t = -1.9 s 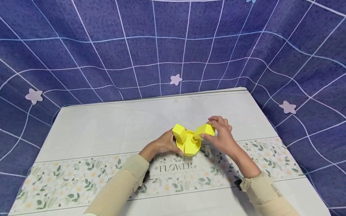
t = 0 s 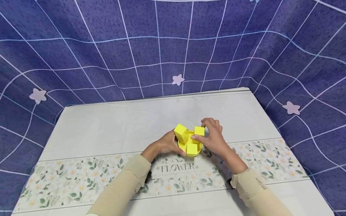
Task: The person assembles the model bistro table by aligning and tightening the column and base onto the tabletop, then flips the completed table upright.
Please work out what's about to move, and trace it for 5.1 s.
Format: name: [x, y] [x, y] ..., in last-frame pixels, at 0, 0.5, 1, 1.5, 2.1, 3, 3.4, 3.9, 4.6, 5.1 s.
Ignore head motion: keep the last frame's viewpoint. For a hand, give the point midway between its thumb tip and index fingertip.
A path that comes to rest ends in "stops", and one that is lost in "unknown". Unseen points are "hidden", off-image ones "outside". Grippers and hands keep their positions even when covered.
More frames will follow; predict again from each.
right hand: [194, 133] [195, 134] [191, 131] [190, 127] [196, 126] [195, 136] [195, 135] [192, 133] [191, 129] [196, 127]

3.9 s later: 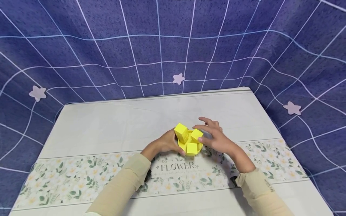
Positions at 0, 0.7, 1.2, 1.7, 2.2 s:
right hand: [192, 133] [192, 128] [197, 127] [199, 131] [198, 131]

